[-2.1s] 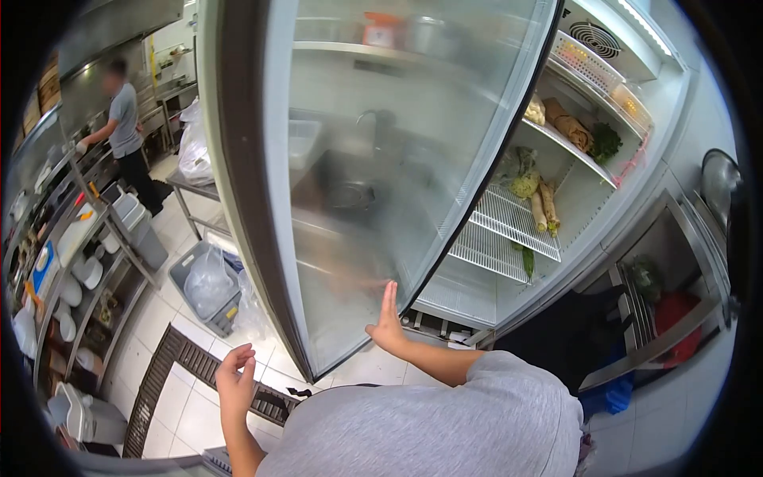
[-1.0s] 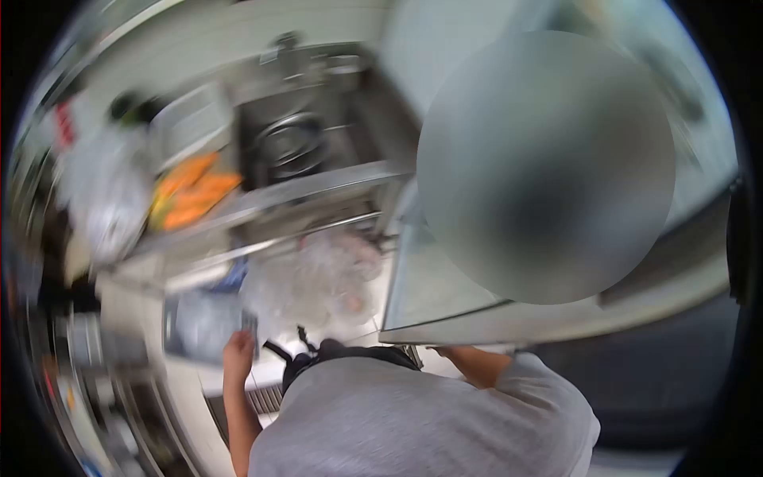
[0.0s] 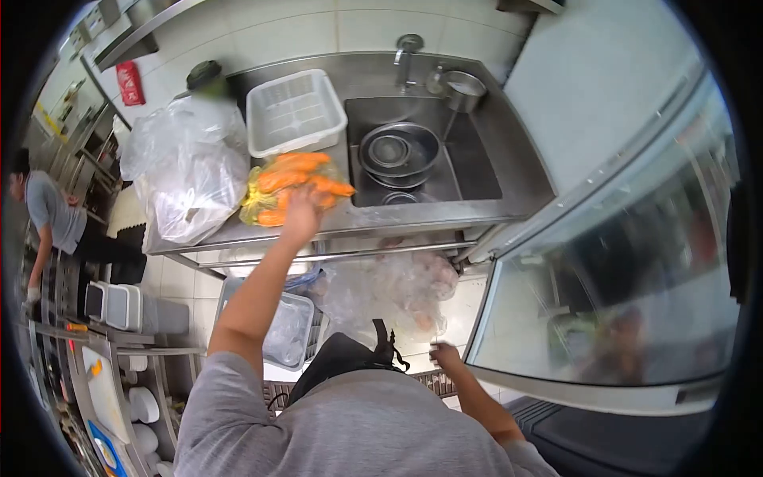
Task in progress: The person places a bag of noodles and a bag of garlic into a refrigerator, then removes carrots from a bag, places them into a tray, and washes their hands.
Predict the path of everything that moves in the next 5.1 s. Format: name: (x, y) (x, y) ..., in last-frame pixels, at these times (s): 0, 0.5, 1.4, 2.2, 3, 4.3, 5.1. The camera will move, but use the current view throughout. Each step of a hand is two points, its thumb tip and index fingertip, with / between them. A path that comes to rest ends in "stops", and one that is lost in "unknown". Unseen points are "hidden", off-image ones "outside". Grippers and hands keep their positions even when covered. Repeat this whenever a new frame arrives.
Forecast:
carrot: hidden hidden hidden (342, 170) (288, 93) stops
left hand: (323, 209)/(328, 193) (302, 179)/(299, 177) (219, 206)/(214, 203) (317, 181)/(315, 179) (283, 134)/(278, 126) (269, 133)/(269, 132) (277, 192)/(282, 183)
right hand: (430, 351)/(430, 343) (320, 188)/(310, 167) (266, 198)/(256, 179) (328, 96)/(322, 103) (307, 174)/(303, 163) (281, 176)/(279, 172) (269, 188)/(267, 174)

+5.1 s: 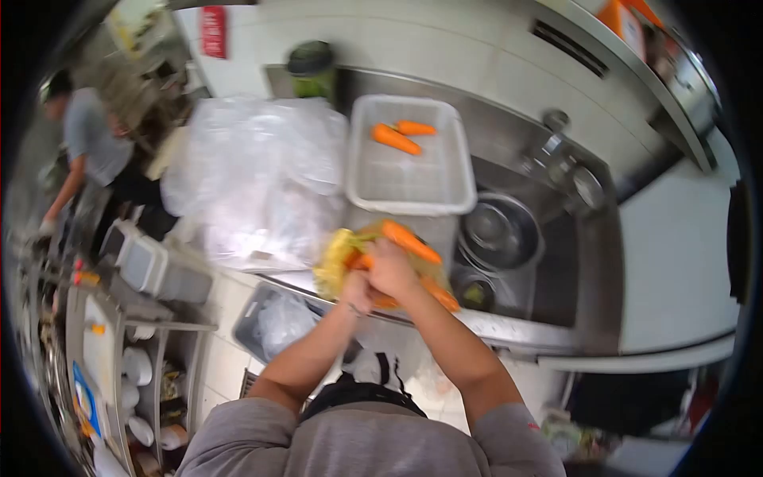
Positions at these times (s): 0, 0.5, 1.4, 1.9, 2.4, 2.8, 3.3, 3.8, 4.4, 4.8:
yellow plastic carrot bag: (372, 265) (382, 268) (382, 268) (374, 263) (378, 265) (389, 268) stops
carrot: hidden (417, 279) (424, 192) (389, 150) stops
carrot: hidden hidden hidden hidden hidden (444, 281) (439, 204) (450, 159) stops
carrot: hidden hidden hidden hidden hidden hidden hidden hidden (431, 149) (428, 167)
left hand: (374, 272)/(381, 260) (400, 302)/(388, 272) (421, 180)/(411, 187) (359, 284)/(367, 276) (364, 281)/(369, 266) (447, 299)/(443, 290) (446, 194)/(449, 206) (345, 272)/(348, 246) (364, 259)/(363, 251) (362, 251)/(358, 239)
right hand: (367, 267)/(369, 245) (401, 242)/(400, 230) (500, 271)/(509, 264) (374, 275)/(370, 266) (377, 267)/(374, 258) (471, 217)/(465, 215) (517, 264)/(517, 260) (357, 268)/(354, 261) (437, 182)/(466, 154) (395, 294)/(395, 279)

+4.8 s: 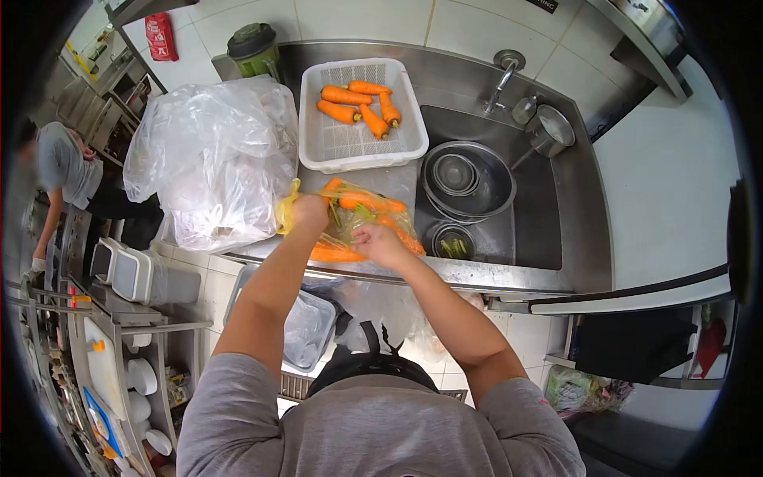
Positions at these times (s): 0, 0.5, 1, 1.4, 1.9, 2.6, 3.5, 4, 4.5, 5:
yellow plastic carrot bag: (348, 219) (361, 224) (333, 222) (348, 213) (359, 207) (366, 205) (342, 209) (350, 211) (347, 198) (366, 195)
carrot: hidden hidden hidden (366, 190) (380, 169) (369, 120) (365, 130) stops
carrot: hidden hidden hidden hidden hidden hidden (365, 190) (334, 132) stops
left hand: (320, 212)/(315, 201) (343, 214)/(334, 201) (300, 227)/(299, 201) (314, 220)/(326, 210) (373, 192)/(361, 166) (364, 141)/(360, 113) (322, 207)/(330, 190) (369, 262)/(373, 258) (372, 227)/(361, 202) (369, 228)/(362, 211)
right hand: (355, 247)/(354, 233) (346, 226)/(350, 221) (333, 229)/(326, 216) (366, 198)/(355, 178) (421, 164)/(454, 131) (475, 229)/(478, 229) (354, 192)/(366, 159) (364, 209)/(367, 212) (366, 197)/(367, 180) (389, 214)/(390, 211)

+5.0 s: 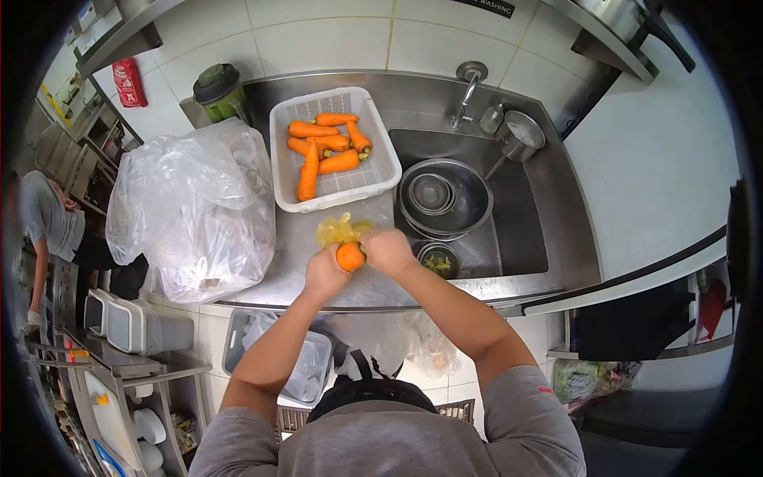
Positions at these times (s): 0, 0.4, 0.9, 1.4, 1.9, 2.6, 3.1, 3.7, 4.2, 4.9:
yellow plastic carrot bag: (346, 234) (341, 242) (338, 238) (366, 255) (367, 262) (376, 248) (385, 239) (399, 241) (419, 237) (406, 223)
carrot: (349, 256) (344, 267) (332, 255) (273, 173) (344, 184) stops
carrot: hidden hidden hidden (367, 266) (371, 264) (376, 257) (375, 255) (399, 244) (385, 211) (295, 250)
left hand: (353, 264)/(344, 249) (356, 279)/(351, 258) (343, 273)/(347, 242) (294, 166)/(279, 158) (365, 264)/(367, 249) (376, 258)/(373, 231) (371, 261)/(369, 243) (384, 258)/(386, 237) (409, 224)/(406, 218) (305, 257)/(287, 237)
right hand: (370, 248)/(371, 245) (361, 250)/(353, 242) (362, 249)/(360, 241) (400, 260)/(400, 252) (378, 252)/(375, 247) (403, 246)/(402, 231) (411, 232)/(404, 232) (419, 249)/(415, 218) (443, 233)/(441, 227) (430, 223)/(435, 214)

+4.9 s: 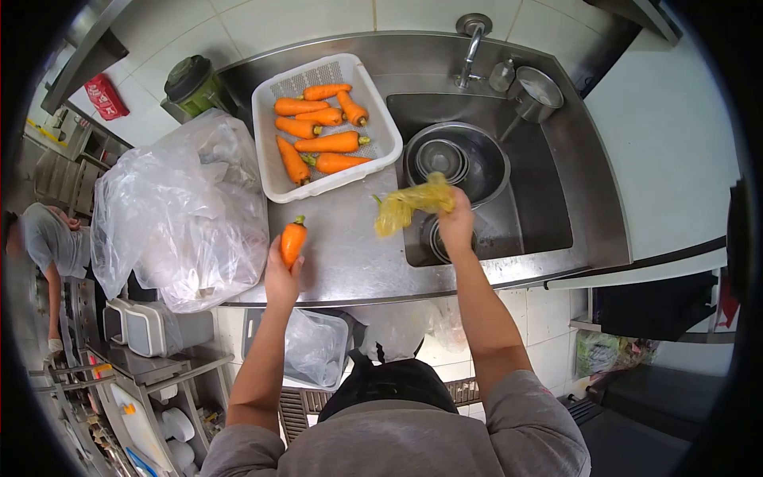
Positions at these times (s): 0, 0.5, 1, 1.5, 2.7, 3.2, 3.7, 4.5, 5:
yellow plastic carrot bag: (411, 203) (455, 196) (449, 239) stops
carrot: (292, 243) (275, 254) stops
left hand: (300, 253)/(278, 234) (383, 236)/(360, 206) (408, 225)/(398, 188) (405, 224)/(401, 188) (365, 245)/(355, 237) (381, 241)/(357, 217) (380, 239)/(354, 215) (452, 82)/(456, 87) (452, 78)/(447, 78)
right hand: (439, 202)/(444, 191) (459, 198)/(464, 187) (470, 238)/(476, 228) (473, 230)/(472, 228) (503, 227)/(504, 218) (510, 251)/(514, 249) (493, 164)/(501, 147) (450, 81)/(438, 83) (450, 69)/(448, 71)

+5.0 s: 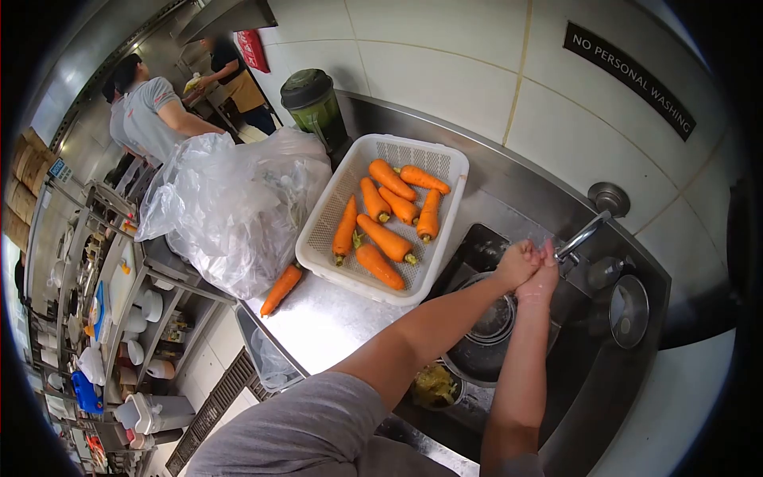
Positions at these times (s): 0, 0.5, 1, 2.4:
left hand: (539, 256)/(537, 250) (524, 289)/(541, 258) (533, 288)/(541, 272) (327, 266)/(320, 226)
right hand: (541, 247)/(539, 246) (531, 244)/(534, 240) (560, 260)/(553, 266) (474, 445)/(476, 443)

